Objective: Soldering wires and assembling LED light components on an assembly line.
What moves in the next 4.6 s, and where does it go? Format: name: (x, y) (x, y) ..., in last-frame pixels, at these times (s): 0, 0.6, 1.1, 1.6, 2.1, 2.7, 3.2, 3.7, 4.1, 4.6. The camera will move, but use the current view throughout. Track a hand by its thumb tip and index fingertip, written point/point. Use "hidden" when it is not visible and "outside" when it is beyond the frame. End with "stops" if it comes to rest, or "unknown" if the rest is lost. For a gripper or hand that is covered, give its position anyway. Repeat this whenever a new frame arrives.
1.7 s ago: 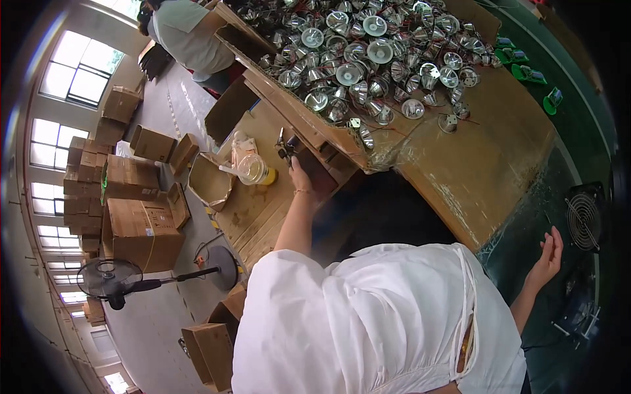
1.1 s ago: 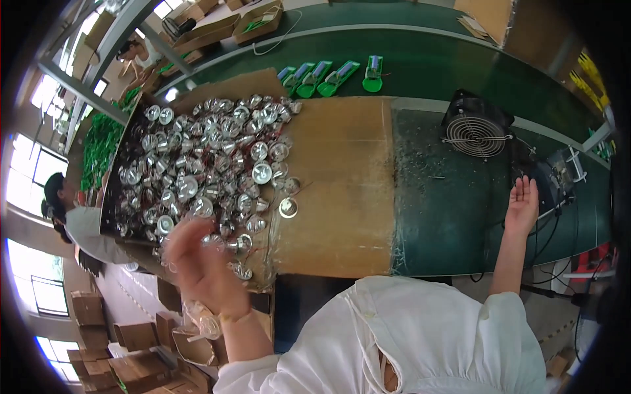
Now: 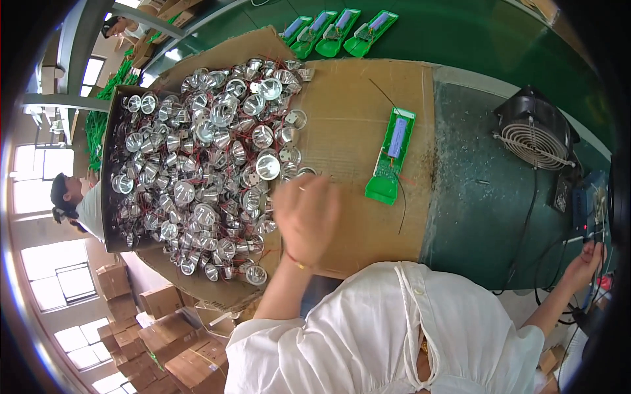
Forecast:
soldering iron with solder feeder: hidden (472, 238) (459, 229) (463, 227) (461, 224) (459, 214) (462, 220) (489, 224) (496, 225) (501, 219)
green lamp housing with battery: (390, 158) (390, 158) (390, 158) (390, 158) (390, 158) (390, 158) (390, 158) (395, 155) (471, 55) (471, 55)
green lamp housing with battery: (371, 33) (371, 33) (371, 33) (371, 33) (371, 33) (371, 33) (371, 33) (371, 33) (371, 33) (408, 126)
silver LED reflector cup with wires: (307, 177) (353, 219) hidden hidden hidden hidden hidden (373, 214) (458, 64) (458, 64)
left hand: (341, 189)/(335, 175) (353, 195)/(352, 195) (378, 184)/(372, 185) (379, 183)/(373, 184) (378, 182)/(372, 184) (376, 184)/(370, 186) (375, 184)/(369, 186) (370, 185)/(366, 185) (429, 47)/(412, 45) (398, 174)/(387, 184)
right hand: (596, 246)/(595, 240) (447, 233)/(455, 222) (439, 217)/(444, 212) (445, 212)/(448, 208) (443, 209)/(445, 205) (441, 200)/(442, 199) (448, 206)/(448, 201) (478, 209)/(478, 204) (481, 208)/(482, 205) (489, 202)/(488, 198)

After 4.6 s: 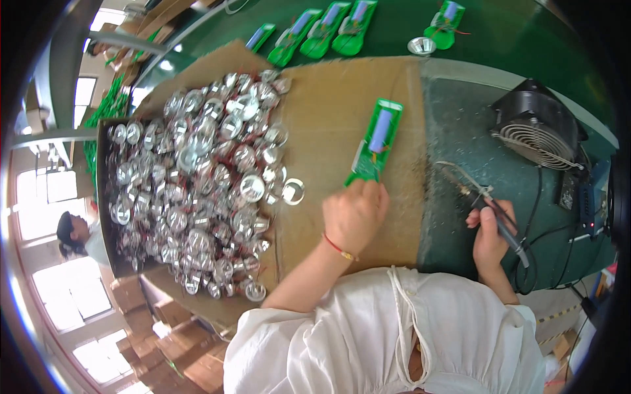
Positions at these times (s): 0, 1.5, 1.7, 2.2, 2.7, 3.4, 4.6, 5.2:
soldering iron with solder feeder: (499, 223) (453, 250) (462, 250) (462, 251) (448, 240) (463, 241) (492, 228) (491, 234)
green lamp housing with battery: (376, 143) (451, 40) stops
green lamp housing with battery: (354, 27) (354, 27) (354, 27) (354, 27) (354, 27) (354, 27) (389, 52) (384, 164)
silver LED reflector cup with wires: (293, 191) (349, 246) (351, 246) (352, 246) (353, 246) (352, 247) (430, 59) (430, 59)
left hand: (383, 184)/(372, 195) (361, 214)/(359, 212) (361, 214)/(359, 213) (366, 233)/(365, 229) (362, 216)/(357, 216) (359, 213)/(354, 215) (391, 85)/(384, 91) (271, 154)/(260, 147)
right hand: (486, 205)/(485, 199) (432, 237)/(438, 230) (441, 238)/(446, 230) (442, 238)/(446, 231) (424, 229)/(430, 222) (444, 230)/(447, 221) (478, 211)/(479, 206) (473, 217)/(475, 209)

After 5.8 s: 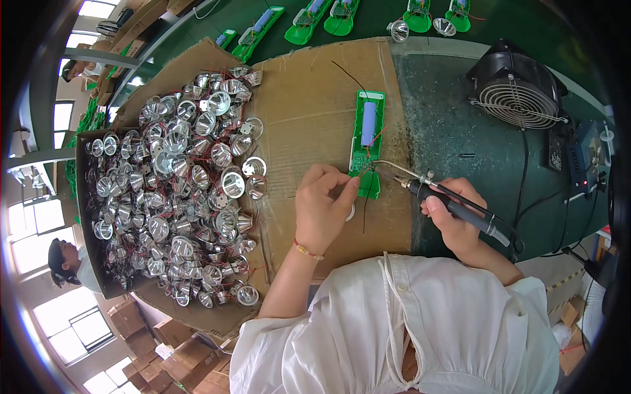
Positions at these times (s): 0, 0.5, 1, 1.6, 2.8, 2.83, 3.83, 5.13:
soldering iron with solder feeder: (458, 210) (457, 208) (469, 209) (455, 208) (484, 200) (486, 201) (487, 193) (466, 217)
green lamp housing with battery: (367, 144) (367, 144) (367, 144) (367, 144) (368, 142) (366, 142) (430, 11) (430, 11)
green lamp housing with battery: (342, 16) (342, 16) (342, 16) (342, 16) (342, 16) (342, 16) (355, 50) (363, 150)
green lamp housing with battery: (308, 21) (308, 21) (308, 21) (308, 21) (308, 21) (308, 21) (321, 46) (312, 123)
silver LED reflector cup with wires: (347, 211) (346, 212) (342, 212) (347, 211) (350, 208) (350, 209) (424, 30) (424, 30)
left hand: (354, 181)/(349, 181) (353, 182)/(349, 182) (328, 185)/(322, 185) (355, 177)/(350, 180) (345, 181)/(342, 180) (339, 181)/(338, 180) (330, 76)/(327, 75) (346, 197)/(345, 192)
right hand: (428, 198)/(434, 189) (430, 195)/(434, 188) (444, 194)/(445, 188) (428, 196)/(433, 189) (462, 186)/(463, 181) (465, 186)/(465, 182) (468, 178)/(468, 174) (441, 205)/(445, 198)

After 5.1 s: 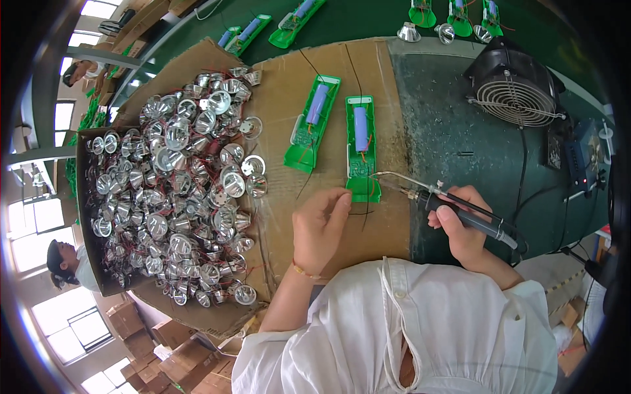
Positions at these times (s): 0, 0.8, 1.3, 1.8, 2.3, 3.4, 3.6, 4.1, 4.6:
soldering iron with solder feeder: (465, 217) (456, 214) (455, 214) (466, 213) (463, 215) (472, 204) (488, 202) (490, 202) (494, 198)
green lamp housing with battery: (362, 149) (362, 149) (362, 149) (362, 149) (362, 149) (362, 149) (365, 147) (423, 4) (423, 4)
silver LED reflector cup with wires: hidden (341, 197) (341, 197) (341, 197) hidden (344, 202) (354, 212) (412, 28) (412, 28)
left hand: (347, 197)/(345, 192) (358, 185)/(351, 185) (358, 185)/(351, 185) (358, 188)/(352, 184) (351, 188)/(345, 192) (353, 188)/(347, 188) (348, 188)/(342, 185) (344, 20)/outside (349, 176)/(316, 143)
right hand: (441, 205)/(444, 198) (426, 203)/(431, 195) (426, 202)/(430, 197) (440, 199)/(443, 192) (434, 202)/(438, 196) (443, 190)/(442, 184) (466, 187)/(466, 182) (469, 184)/(470, 180) (476, 180)/(474, 175)

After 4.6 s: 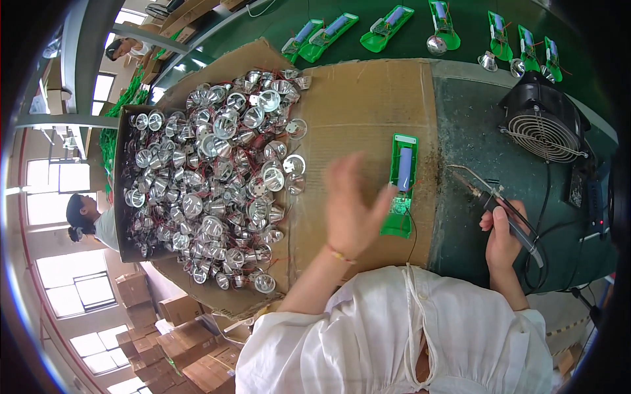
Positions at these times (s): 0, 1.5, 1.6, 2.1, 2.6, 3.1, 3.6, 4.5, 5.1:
soldering iron with solder feeder: (513, 226) (474, 247) (475, 248) (483, 250) (474, 253) (481, 256) (500, 243) (503, 231) (510, 230)
green lamp housing with battery: (400, 185) (400, 185) (400, 185) (400, 185) (400, 185) (400, 185) (395, 184) (404, 18) (404, 18)
green lamp housing with battery: (386, 28) (386, 28) (386, 28) (386, 28) (386, 28) (386, 28) (386, 28) (386, 28) (397, 178)
silver LED reflector cup with wires: hidden (377, 242) (377, 242) (375, 239) (374, 248) (375, 245) (363, 244) (395, 102) (402, 35)
left hand: (381, 185)/(354, 150) (384, 213)/(379, 215) (383, 213)/(379, 214) (369, 246)/(375, 233) (385, 219)/(379, 219) (386, 217)/(380, 219) (369, 212)/(370, 214) (406, 39)/(394, 39) (366, 220)/(355, 225)
right hand: (498, 205)/(496, 201) (448, 231)/(452, 226) (451, 232)/(455, 226) (458, 235)/(461, 231) (449, 238)/(454, 233) (458, 241)/(462, 234) (481, 222)/(483, 218) (484, 213)/(486, 212) (493, 209)/(493, 204)

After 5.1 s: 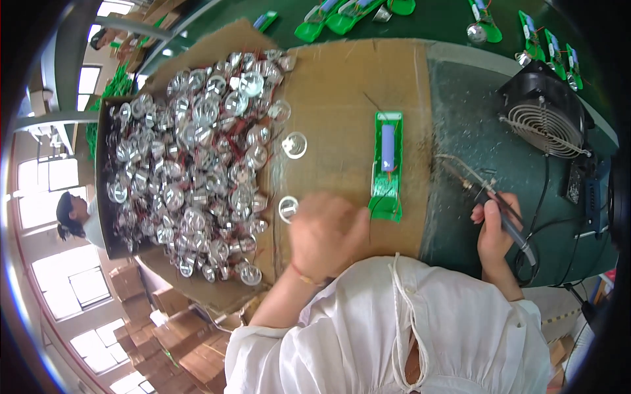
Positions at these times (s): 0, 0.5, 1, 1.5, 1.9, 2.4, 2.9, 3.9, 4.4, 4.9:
soldering iron with solder feeder: (506, 224) (494, 249) (472, 242) (473, 244) (479, 244) (468, 235) (476, 242) (499, 230) (503, 224) (497, 228)
green lamp housing with battery: (353, 13) (353, 13) (353, 13) (353, 13) (353, 13) (353, 13) (353, 13) (353, 13) (387, 80) (393, 157)
silver LED reflector cup with wires: (289, 209) (321, 224) (359, 214) (358, 214) (358, 213) hidden hidden (430, 31) stops
left hand: (353, 210)/(342, 215) (340, 212)/(338, 207) (377, 204)/(373, 201) (377, 202)/(374, 200) (377, 200)/(373, 199) (377, 194)/(372, 198) (377, 195)/(371, 199) (421, 20)/(406, 22) (388, 123)/(377, 130) (317, 147)/(304, 152)
right hand: (489, 200)/(488, 195) (473, 228)/(475, 221) (445, 227)/(453, 221) (446, 226)/(452, 221) (454, 226)/(460, 220) (442, 218)/(447, 215) (451, 225)/(454, 218) (476, 207)/(479, 206) (485, 202)/(486, 199) (480, 206)/(482, 202)

